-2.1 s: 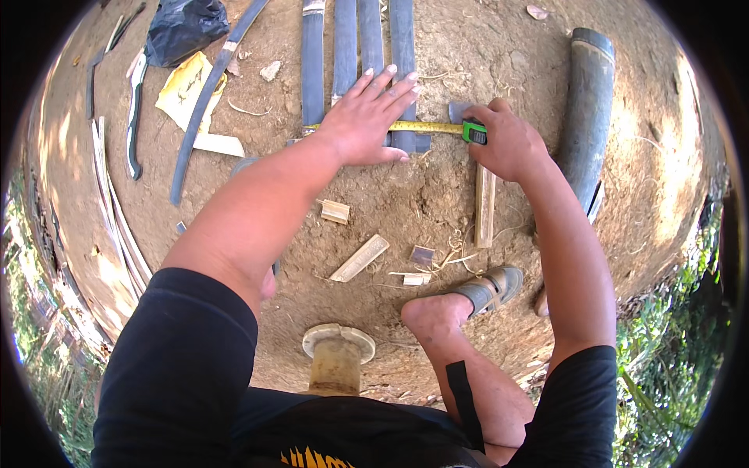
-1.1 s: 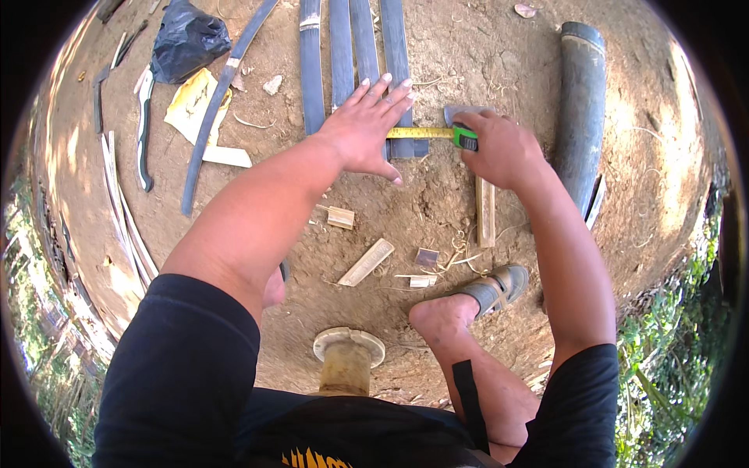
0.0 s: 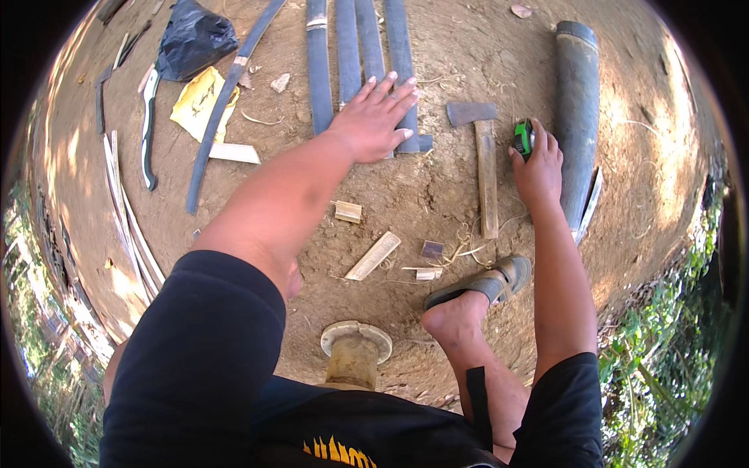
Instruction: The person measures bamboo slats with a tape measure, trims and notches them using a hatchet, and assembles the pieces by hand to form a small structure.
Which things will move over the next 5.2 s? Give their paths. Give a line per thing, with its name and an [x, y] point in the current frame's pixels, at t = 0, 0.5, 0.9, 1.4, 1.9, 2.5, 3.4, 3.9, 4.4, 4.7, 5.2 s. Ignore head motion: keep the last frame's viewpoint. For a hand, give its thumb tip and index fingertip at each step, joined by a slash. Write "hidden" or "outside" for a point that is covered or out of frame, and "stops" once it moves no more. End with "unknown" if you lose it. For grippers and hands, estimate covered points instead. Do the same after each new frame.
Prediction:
left hand: [407, 129]/[413, 92] [412, 126]/[420, 92] [411, 131]/[421, 96] [416, 138]/[422, 95] [394, 109]/[392, 70] [211, 100]/[211, 99] [218, 93]/[219, 94] [214, 99]/[214, 101] [204, 98]/[201, 99] [206, 97]/[205, 95] [281, 78]/[283, 77]
right hand: [513, 149]/[537, 119] [424, 151]/[428, 129] [430, 155]/[425, 135] [434, 164]/[423, 139] [433, 163]/[426, 143] [439, 164]/[429, 140] [435, 165]/[426, 140] [427, 165]/[422, 139] [424, 161]/[421, 141] [424, 162]/[423, 145] [427, 169]/[419, 142]

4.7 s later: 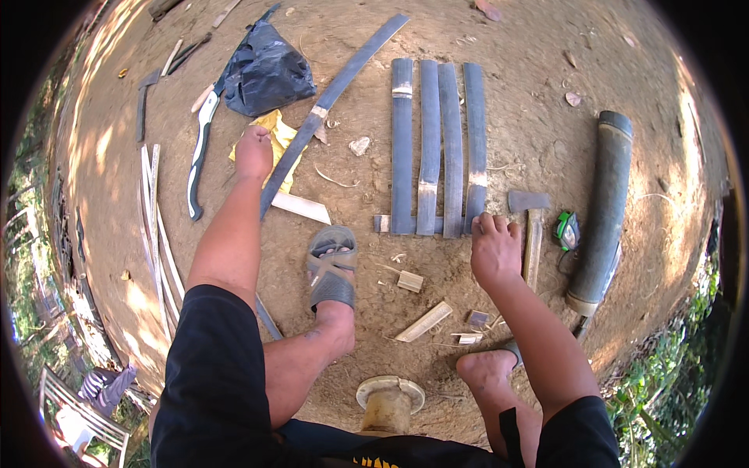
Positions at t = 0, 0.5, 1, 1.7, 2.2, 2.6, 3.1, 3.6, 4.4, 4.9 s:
wooden-handled hatchet: [534, 238] [534, 238] [534, 238] [534, 238] [534, 238] [534, 238] [534, 238] [529, 234] [494, 265] [492, 265]
left hand: [267, 135]/[265, 132] [368, 143]/[369, 142] [471, 216]/[472, 209] [465, 218]/[461, 218] [461, 219]/[458, 217] [455, 217]/[456, 216] [456, 218]/[454, 217] [462, 219]/[462, 218] [469, 221]/[474, 216] [465, 221]/[473, 215]
right hand: [482, 240]/[480, 222] [483, 247]/[477, 219] [488, 250]/[472, 225] [480, 259]/[481, 233] [467, 270]/[466, 245] [459, 274]/[458, 249] [470, 277]/[470, 254] [515, 282]/[537, 260] [480, 312]/[493, 292] [480, 310]/[493, 290]

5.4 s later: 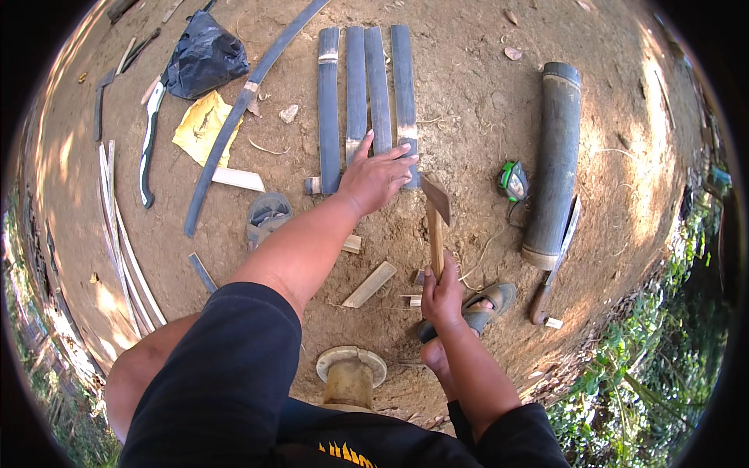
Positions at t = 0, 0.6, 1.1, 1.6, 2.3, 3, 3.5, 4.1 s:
left hand: [403, 182]/[417, 164] [405, 180]/[415, 163] [405, 180]/[416, 161] [404, 180]/[415, 165] [404, 183]/[417, 166] [406, 186]/[416, 162] [397, 172]/[415, 156] [385, 164]/[414, 155]

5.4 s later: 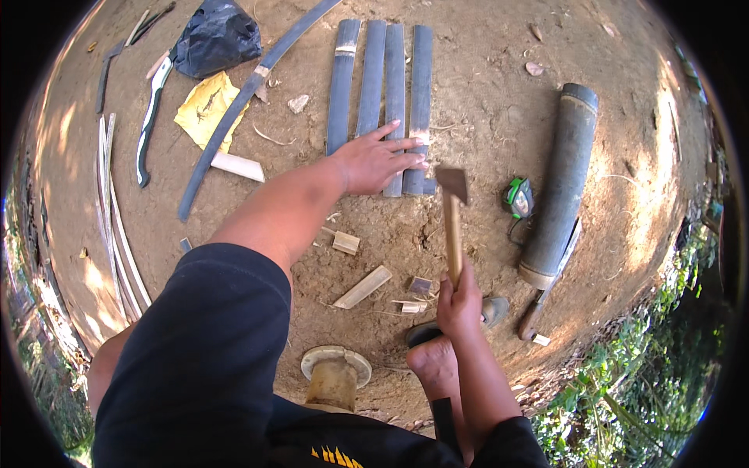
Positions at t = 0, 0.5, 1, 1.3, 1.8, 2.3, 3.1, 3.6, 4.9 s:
wooden-handled hatchet: [453, 222] [458, 246] [443, 234] [427, 233] [474, 257] [430, 227] [454, 237] [491, 217] [487, 209]
left hand: [395, 163]/[422, 157] [390, 168]/[420, 161] [393, 169]/[420, 162] [392, 167]/[418, 162] [393, 170]/[419, 162] [393, 171]/[420, 164] [389, 168]/[418, 160] [394, 168]/[421, 154] [340, 194]/[327, 145]
right hand: [446, 273]/[462, 247] [431, 279]/[448, 254] [435, 277]/[449, 256] [425, 276]/[436, 252] [433, 277]/[443, 259] [427, 267]/[434, 255] [427, 271]/[438, 255] [469, 262]/[495, 245] [365, 195]/[356, 158]

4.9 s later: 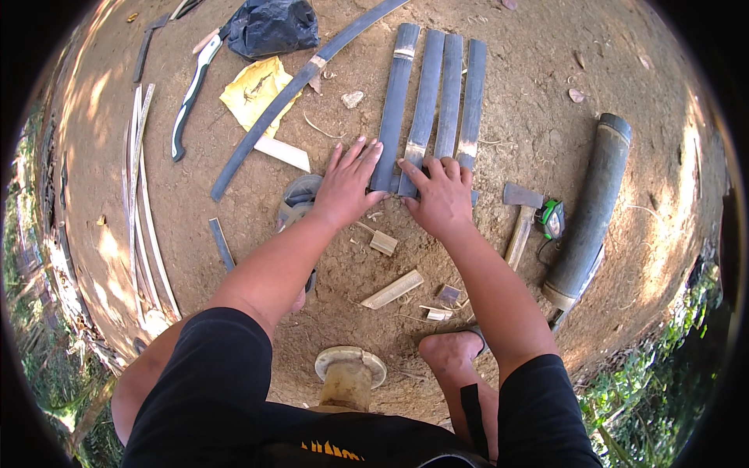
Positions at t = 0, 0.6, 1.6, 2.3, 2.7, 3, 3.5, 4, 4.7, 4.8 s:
right hand: [409, 199]/[405, 161] [411, 198]/[406, 160] [424, 201]/[430, 153] [437, 203]/[443, 165] [439, 204]/[447, 167] [474, 242]/[486, 206] [433, 292]/[445, 262] [431, 338]/[436, 318] [446, 370]/[458, 345] [450, 372]/[463, 346]

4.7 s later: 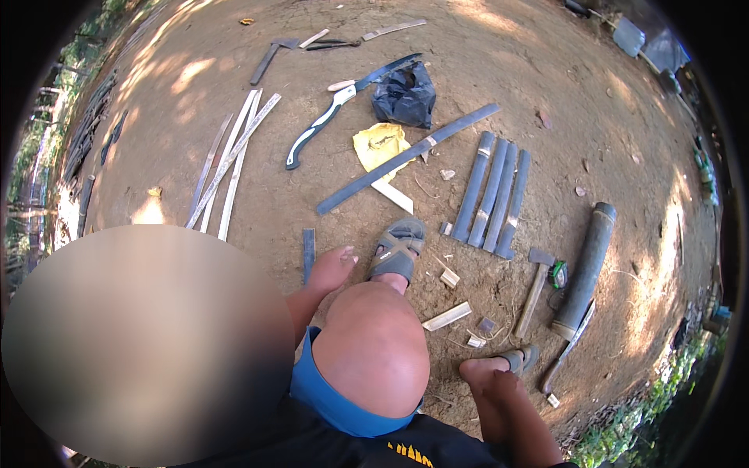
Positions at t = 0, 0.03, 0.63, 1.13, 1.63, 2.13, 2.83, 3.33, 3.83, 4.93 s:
left hand: [356, 258]/[349, 246] [356, 251]/[349, 239] [360, 167]/[357, 164] [374, 145]/[371, 143] [368, 149]/[365, 150] [365, 154]/[360, 151] [377, 146]/[375, 147] [372, 145]/[369, 146] [418, 189]/[416, 187] [470, 241]/[467, 240]
right hand: [476, 391]/[485, 372] [480, 393]/[489, 374] [473, 404]/[493, 376] [470, 409]/[498, 372] [470, 409]/[498, 370] unknown

